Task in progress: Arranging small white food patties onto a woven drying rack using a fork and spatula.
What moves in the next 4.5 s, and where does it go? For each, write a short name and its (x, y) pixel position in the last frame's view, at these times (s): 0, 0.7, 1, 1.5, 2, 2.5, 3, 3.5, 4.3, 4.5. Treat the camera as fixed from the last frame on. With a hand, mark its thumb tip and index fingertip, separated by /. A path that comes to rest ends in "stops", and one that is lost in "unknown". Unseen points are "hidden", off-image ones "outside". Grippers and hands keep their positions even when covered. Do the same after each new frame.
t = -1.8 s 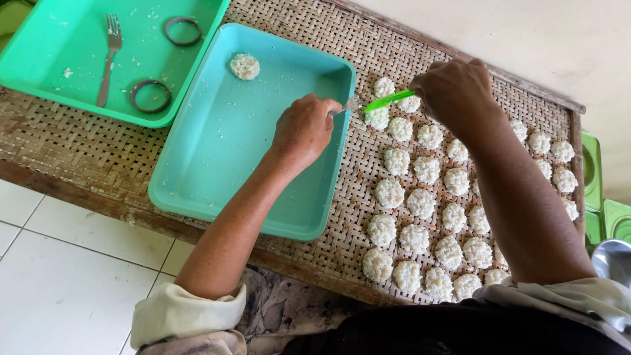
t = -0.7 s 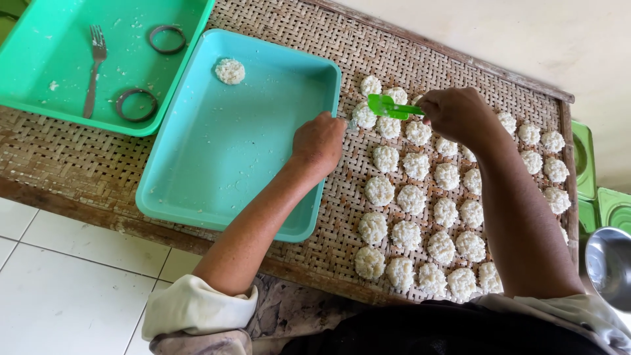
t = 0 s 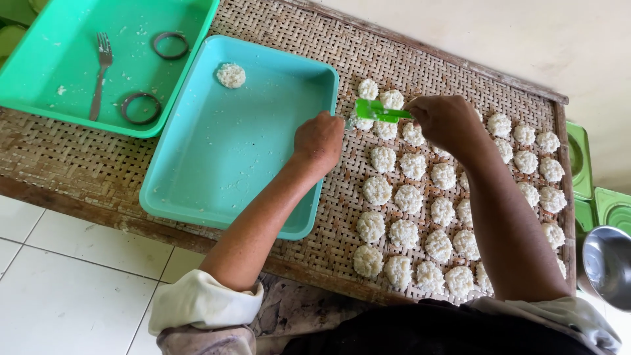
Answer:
green plastic spatula: (390, 113) (391, 103) (331, 97) (265, 85) (262, 92) (243, 83) (238, 80) (378, 91) (400, 152) (401, 151)
small metal fork: (345, 125) (270, 102) (229, 90) (191, 95) (183, 83) (181, 78) (180, 80) (204, 88) (353, 155) (354, 154)
white rice patty: (231, 75) (231, 75) (231, 75) (231, 75) (229, 74) (219, 65) (214, 59) (337, 63) (360, 141) (363, 142)
left hand: (329, 136)/(333, 137) (326, 129)/(337, 128) (221, 106)/(234, 94) (185, 113)/(193, 100) (180, 107)/(179, 84) (179, 104)/(175, 81) (177, 103)/(173, 83) (197, 112)/(194, 90) (338, 167)/(353, 152) (336, 169)/(351, 152)
right hand: (416, 109)/(413, 111) (422, 108)/(414, 103) (360, 101)/(349, 96) (285, 91)/(279, 87) (282, 97)/(276, 94) (262, 95)/(256, 88) (256, 99)/(246, 86) (401, 103)/(397, 83) (419, 157)/(409, 147) (421, 156)/(413, 146)

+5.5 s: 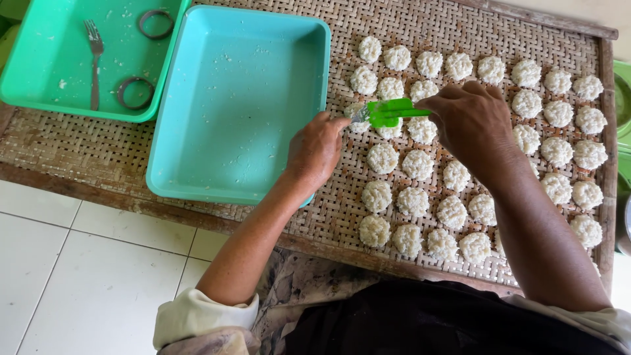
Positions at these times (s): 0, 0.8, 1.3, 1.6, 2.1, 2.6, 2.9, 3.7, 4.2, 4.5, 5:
green plastic spatula: (405, 112) (405, 102) (400, 98) (388, 99) (374, 91) (383, 94) (383, 95) (389, 87) (386, 113) (382, 100) (388, 89)
small metal fork: (348, 120) (331, 126) (321, 115) (314, 115) (310, 114) (308, 117) (314, 116) (322, 121) (316, 122) (315, 122) (330, 130)
left hand: (333, 134)/(345, 119) (315, 141)/(327, 126) (307, 130)/(316, 115) (301, 134)/(308, 116) (297, 129)/(304, 115) (295, 134)/(303, 118) (299, 133)/(310, 117) (307, 134)/(317, 121) (303, 136)/(310, 123) (300, 136)/(309, 122) (315, 144)/(323, 128)
right hand: (434, 110)/(421, 102) (438, 108)/(427, 99) (439, 99)/(427, 100) (420, 90)/(411, 94) (398, 73)/(397, 74) (409, 80)/(399, 78) (415, 86)/(402, 78) (424, 70)/(413, 71) (425, 86)/(406, 91) (426, 82)/(398, 76) (418, 61)/(397, 69)

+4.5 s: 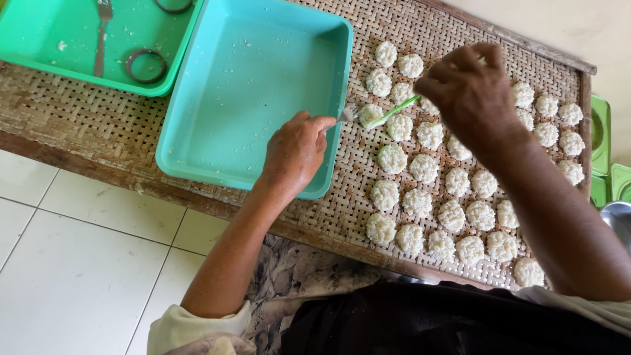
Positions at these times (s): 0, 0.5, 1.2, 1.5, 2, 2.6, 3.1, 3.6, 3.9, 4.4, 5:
green plastic spatula: (400, 106) (409, 97) (417, 105) (414, 106) (415, 114) (442, 128) (444, 120) (425, 118) (419, 115) (404, 129) (407, 104)
small metal fork: (336, 120) (349, 129) (365, 130) (359, 121) (364, 132) (365, 133) (348, 119) (318, 121) (315, 121) (315, 124) (324, 127)
left hand: (320, 132)/(330, 120) (333, 142)/(342, 127) (343, 143)/(357, 131) (338, 136)/(350, 124) (342, 143)/(354, 135) (344, 144)/(355, 131) (329, 128)/(341, 117) (303, 135)/(312, 116) (303, 138)/(311, 119) (304, 137)/(314, 121) (310, 140)/(321, 123)
right hand: (445, 94)/(420, 86) (441, 74)/(421, 79) (448, 113)/(440, 106) (450, 112)/(440, 107) (447, 120)/(438, 114) (478, 121)/(465, 118) (479, 120)/(468, 119) (454, 106)/(446, 108) (455, 107)/(460, 124) (446, 117)/(439, 127) (438, 95)/(434, 102)

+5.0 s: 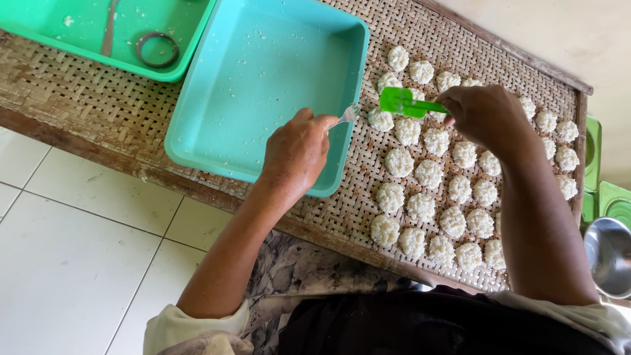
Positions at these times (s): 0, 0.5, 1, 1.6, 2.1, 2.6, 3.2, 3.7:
green plastic spatula: (418, 105) (433, 117) (434, 111) (296, 127) (282, 140) stops
small metal fork: (337, 121) (370, 128) (375, 120) (282, 122) (219, 125) stops
light blue plastic tray: (268, 90) (268, 90) (268, 90) (268, 90) (268, 90) (250, 90) (246, 53) (320, 60)
green plastic tray: (110, 10) (110, 10) (110, 10) (110, 10) (110, 10) outside outside outside
left hand: (319, 134)/(331, 118) (347, 139)/(357, 130) (355, 139)/(364, 118) (282, 132)/(283, 127) (204, 95)/(206, 105) (132, 62)/(100, 48) (91, 51)/(77, 35) (294, 137)/(277, 146)
right hand: (448, 99)/(443, 105) (464, 116)/(455, 121) (466, 117)/(451, 111) (331, 148)/(315, 131) (336, 165)/(342, 130) (322, 156)/(320, 126) (317, 127)/(325, 93) (389, 211)/(391, 207)

